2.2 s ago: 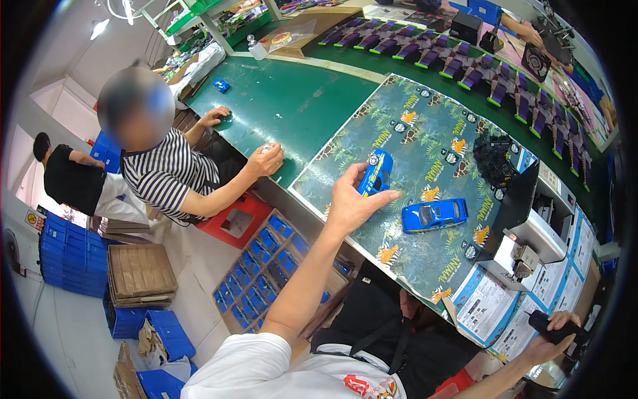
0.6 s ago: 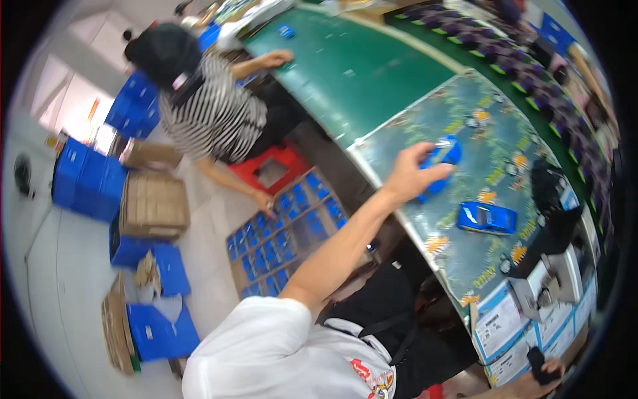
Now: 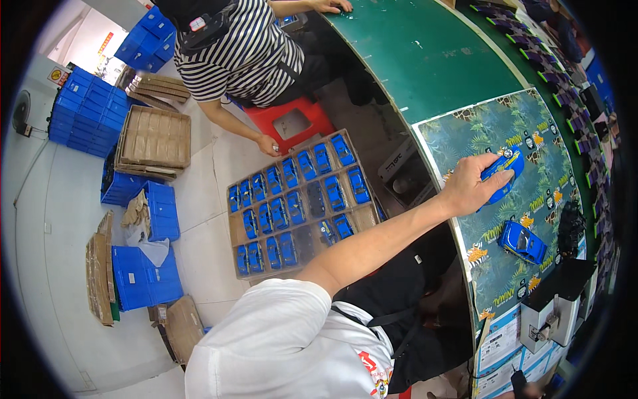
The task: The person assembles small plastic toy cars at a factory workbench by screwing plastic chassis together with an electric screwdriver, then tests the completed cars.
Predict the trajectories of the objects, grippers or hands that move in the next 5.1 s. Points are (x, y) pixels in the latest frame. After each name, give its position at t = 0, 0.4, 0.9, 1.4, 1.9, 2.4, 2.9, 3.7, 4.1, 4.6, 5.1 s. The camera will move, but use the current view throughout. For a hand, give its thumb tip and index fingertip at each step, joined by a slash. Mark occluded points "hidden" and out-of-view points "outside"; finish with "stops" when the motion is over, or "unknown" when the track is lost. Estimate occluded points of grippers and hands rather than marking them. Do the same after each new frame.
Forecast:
blue toy car with yellow side stripes: (501, 175) (506, 180) (498, 177) (496, 168) (499, 169) (503, 176) (504, 184) (502, 175) (504, 179) (489, 165) (491, 164)
left hand: (510, 176)/(503, 179) (514, 199)/(508, 167) (508, 191)/(509, 174) (500, 174)/(506, 165) (509, 175)/(506, 177) (512, 185)/(510, 184) (510, 199)/(510, 182) (510, 194)/(507, 177) (508, 199)/(508, 174) (490, 165)/(500, 158) (491, 182)/(494, 162)

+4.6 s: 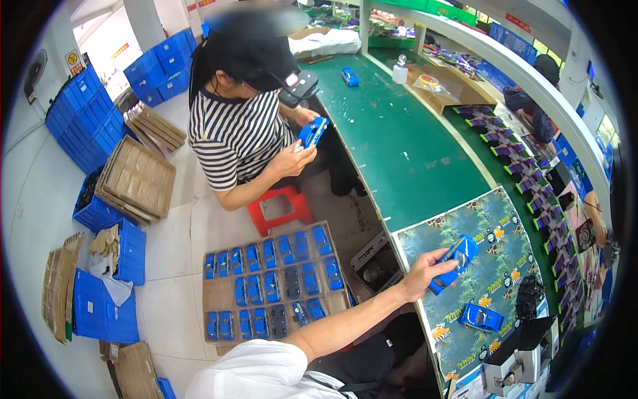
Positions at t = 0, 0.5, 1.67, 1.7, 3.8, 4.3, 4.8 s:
blue toy car with yellow side stripes: (454, 263) (461, 268) (462, 265) (462, 264) (204, 307) (225, 297) (218, 295)
left hand: (455, 264)/(464, 256) (454, 276)/(459, 260) (459, 278)/(460, 256) (459, 278)/(460, 257) (202, 300)/(201, 305) (217, 299)/(211, 301) (276, 289)/(276, 284)

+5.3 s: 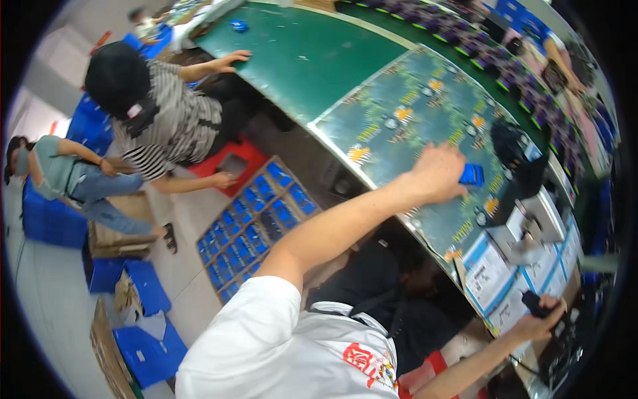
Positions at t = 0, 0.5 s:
blue toy car: (463, 174) (307, 229)
left hand: (454, 195)/(450, 165) (304, 237)/(310, 219)

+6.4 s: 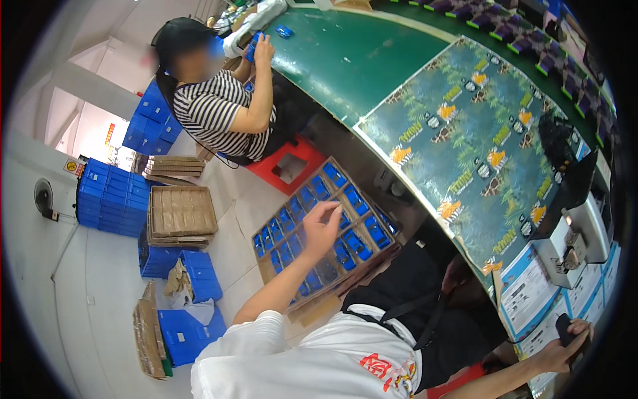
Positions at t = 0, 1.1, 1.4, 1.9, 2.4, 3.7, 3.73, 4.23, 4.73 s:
black electric screwdriver: (568, 334) (591, 313) hidden hidden hidden hidden (599, 291) hidden hidden
left hand: (339, 210)/(340, 207) (502, 98)/(500, 100) (505, 101)/(501, 101) (501, 109)/(499, 109) (504, 117)/(502, 116) (508, 122)/(505, 121) stops

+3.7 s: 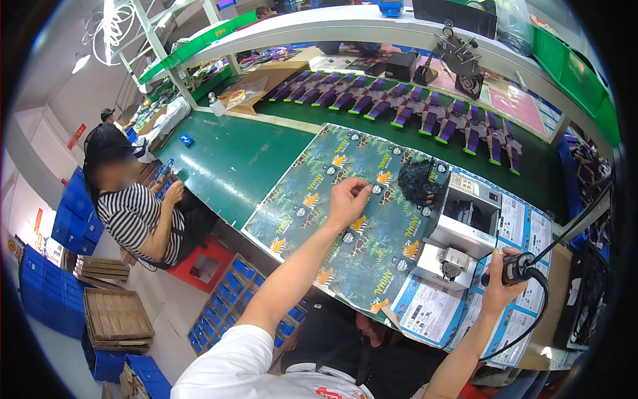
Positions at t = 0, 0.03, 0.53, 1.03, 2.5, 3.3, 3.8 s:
right hand: (497, 254)/(505, 251) (497, 255)/(506, 251) (502, 257)/(512, 253) (522, 256)/(520, 253) (518, 258)/(519, 253) (518, 260)/(517, 257) (540, 298)/(535, 294)

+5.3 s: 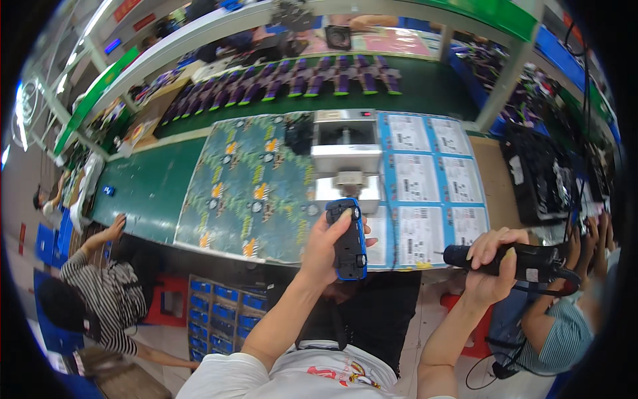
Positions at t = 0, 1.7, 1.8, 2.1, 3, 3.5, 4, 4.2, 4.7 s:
black electric screwdriver: (508, 261) (381, 188) (374, 190) (342, 192) (329, 197) (321, 176) (328, 196) (329, 194) (331, 201)
blue toy car with black chassis: (347, 239) (313, 227) (313, 229) stops
left hand: (345, 213)/(355, 210) (321, 218)/(318, 206) stops
right hand: (512, 255)/(505, 240) (388, 163)/(378, 163) (386, 167)/(373, 165) (335, 180)/(341, 170) (311, 190)/(326, 183) (367, 181)/(306, 154) (322, 222)/(318, 186) (325, 223)/(318, 187) (337, 237)/(321, 192)

